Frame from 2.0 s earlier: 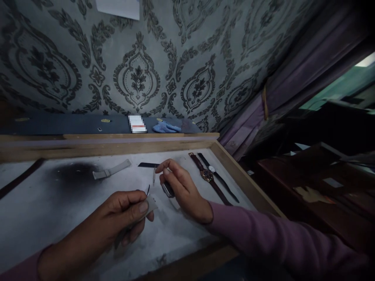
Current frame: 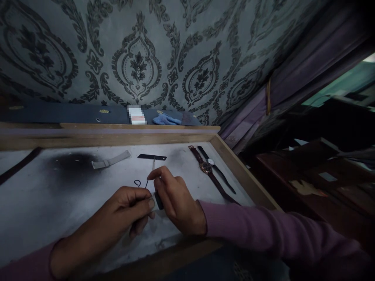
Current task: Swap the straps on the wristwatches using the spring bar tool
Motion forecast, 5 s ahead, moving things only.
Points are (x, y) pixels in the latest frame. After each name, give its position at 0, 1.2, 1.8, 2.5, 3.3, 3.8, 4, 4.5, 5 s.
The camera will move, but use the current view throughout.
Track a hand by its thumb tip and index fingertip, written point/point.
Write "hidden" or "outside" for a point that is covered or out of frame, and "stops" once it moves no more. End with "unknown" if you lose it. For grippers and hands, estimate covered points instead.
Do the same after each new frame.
black square smartwatch body: (159, 201) (164, 187) (163, 185) (152, 175) (153, 173) (153, 170) (152, 172) (152, 174) (152, 179)
grey perforated watch strap: (152, 205) hidden (150, 195) (141, 177) (142, 177) (143, 177) (144, 179) (144, 178) (145, 185)
left hand: (159, 201)/(149, 222) (158, 189)/(152, 209) (151, 202)/(151, 209) (147, 180)/(139, 190) (144, 176)/(139, 189) (147, 178)/(142, 189) (147, 179)/(143, 190) (147, 180)/(144, 192) (150, 187)/(144, 197)
right hand: (156, 181)/(148, 183) (161, 165)/(154, 172) (149, 174)/(147, 178) (149, 172)/(143, 167) (153, 166)/(151, 164) (153, 164)/(151, 167) (151, 166)/(153, 170) (151, 167)/(152, 170) (150, 170)/(151, 179)

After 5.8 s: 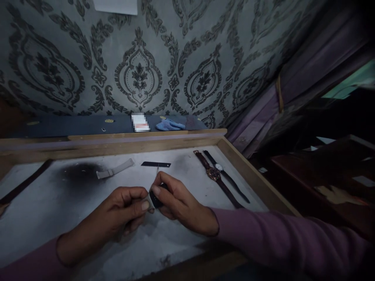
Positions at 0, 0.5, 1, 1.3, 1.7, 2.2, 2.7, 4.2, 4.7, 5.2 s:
black square smartwatch body: (156, 197) (155, 193) (157, 188) (154, 190) (154, 194) (153, 199) (155, 194) (153, 199) (156, 198) (156, 197)
grey perforated watch strap: (149, 203) (148, 199) (148, 194) (147, 197) (148, 200) (144, 203) (148, 198) (146, 202) (150, 202) (150, 200)
left hand: (153, 201)/(147, 216) (151, 199)/(145, 213) (150, 194)/(145, 207) (151, 195)/(144, 211) (152, 198)/(145, 216) (150, 201)/(147, 219) (153, 197)/(145, 216) (151, 204)/(142, 223) (152, 200)/(145, 218) (151, 198)/(138, 222)
right hand: (152, 186)/(160, 194) (153, 181)/(159, 188) (153, 175)/(157, 184) (152, 178)/(153, 185) (151, 181)/(155, 191) (151, 188)/(157, 198) (150, 180)/(158, 191) (150, 189)/(157, 199) (150, 185)/(157, 195) (150, 184)/(157, 194)

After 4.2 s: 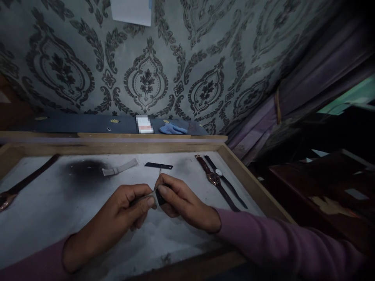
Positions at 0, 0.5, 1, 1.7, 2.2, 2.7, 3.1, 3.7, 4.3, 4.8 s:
black square smartwatch body: (160, 197) (162, 196) (163, 194) (166, 176) (169, 189) (154, 181) (165, 168) (172, 169) (177, 173) (188, 179)
grey perforated watch strap: (152, 199) (156, 199) (156, 198) (147, 186) (141, 228) (135, 227) (154, 201) (186, 209) (187, 214) (192, 208)
grey watch strap with buckle: (120, 168) (120, 168) (120, 168) (120, 168) (120, 168) (120, 168) (120, 168) (120, 168) (127, 167) (161, 191)
left hand: (157, 201)/(148, 218) (158, 197)/(152, 214) (157, 196)/(145, 217) (158, 197)/(153, 197) (160, 196)/(165, 216) (157, 192)/(161, 215) (160, 190)/(153, 209) (96, 165)/(116, 160) (130, 157)/(132, 160) (169, 179)/(166, 191)
right hand: (158, 187)/(163, 197) (158, 183)/(163, 193) (159, 182)/(163, 192) (166, 189)/(150, 167) (158, 195)/(147, 182) (163, 186)/(143, 178) (171, 172)/(161, 166) (176, 171)/(165, 163) (181, 172)/(170, 174) (188, 168)/(182, 184)

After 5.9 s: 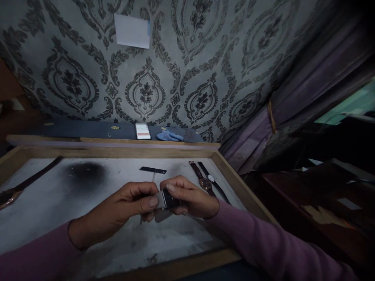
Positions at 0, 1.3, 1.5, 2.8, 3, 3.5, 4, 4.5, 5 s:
black square smartwatch body: (170, 199) (167, 198) (168, 193) (162, 203) (162, 200) (160, 199) (160, 193) (165, 184) (161, 190)
grey perforated watch strap: (163, 215) (163, 209) (165, 207) hidden hidden hidden (160, 208) (166, 217) (164, 227)
grey watch strap with buckle: (158, 201) (152, 197) (147, 189) (152, 203) (148, 201) (147, 203) (144, 194) (152, 182) (149, 187)
left hand: (161, 199)/(159, 212) (152, 194)/(144, 209) (147, 187)/(138, 201) (155, 200)/(148, 215) (154, 191)/(154, 204) (156, 190)/(149, 201) (151, 178)/(145, 193) (151, 188)/(159, 172) (146, 187)/(166, 173)
right hand: (167, 185)/(171, 203) (163, 184)/(167, 202) (163, 181)/(174, 197) (160, 192)/(166, 208) (160, 184)/(161, 200) (165, 177)/(149, 189) (161, 183)/(153, 191) (166, 175)/(158, 180) (162, 182)/(152, 187)

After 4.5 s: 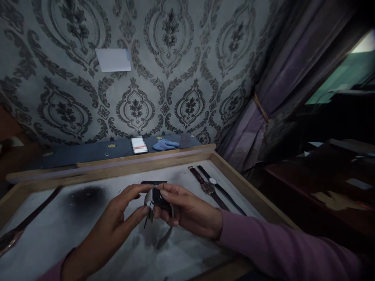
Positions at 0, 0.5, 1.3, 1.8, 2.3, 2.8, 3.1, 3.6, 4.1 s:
black square smartwatch body: (161, 200) (157, 207) (160, 190) (166, 184) (152, 184) (159, 207) (154, 215) (163, 201) (167, 201)
grey perforated watch strap: (165, 236) (164, 247) (167, 218) (168, 206) (158, 196) (159, 224) (163, 222) (170, 220) (167, 225)
grey watch strap with buckle: (148, 200) (146, 205) (149, 185) (153, 181) (149, 177) (149, 215) (140, 215) (136, 214) (152, 210)
left hand: (148, 206)/(155, 188) (143, 206)/(160, 188) (158, 207)/(163, 211) (162, 209)/(166, 212) (157, 204)/(155, 209) (149, 223)/(141, 229) (143, 210)/(143, 208) (146, 204)/(148, 204) (155, 204)/(154, 222)
right hand: (160, 191)/(154, 196) (157, 199)/(149, 205) (163, 185)/(160, 183) (167, 179)/(162, 178) (162, 196)/(160, 185) (158, 196)/(148, 197) (152, 212)/(160, 214) (162, 190)/(166, 205) (159, 185)/(160, 202)

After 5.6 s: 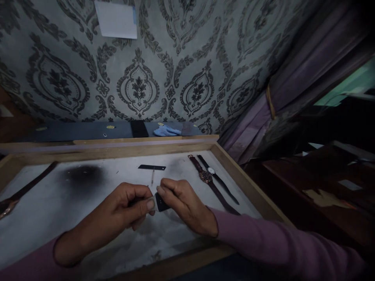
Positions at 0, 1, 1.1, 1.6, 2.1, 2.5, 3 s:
black square smartwatch body: (162, 202) (162, 187) (163, 186) (160, 175) (175, 174) (182, 174) hidden
grey perforated watch strap: hidden (156, 212) (156, 212) (161, 199) (170, 179) (185, 172) (198, 171)
grey watch strap with buckle: (152, 203) (146, 193) (147, 192) (144, 201) (155, 175) (175, 160) (191, 159)
left hand: (160, 202)/(147, 219) (158, 196)/(157, 184) (159, 193)/(159, 184) (157, 173)/(153, 179) (169, 186)/(172, 170) (199, 185)/(193, 180) (204, 175)/(201, 172)
right hand: (153, 186)/(170, 203) (163, 163)/(153, 178) (162, 163)/(153, 177) (160, 179)/(156, 171) (174, 169)/(165, 176) (189, 172)/(174, 178) (215, 173)/(200, 177)

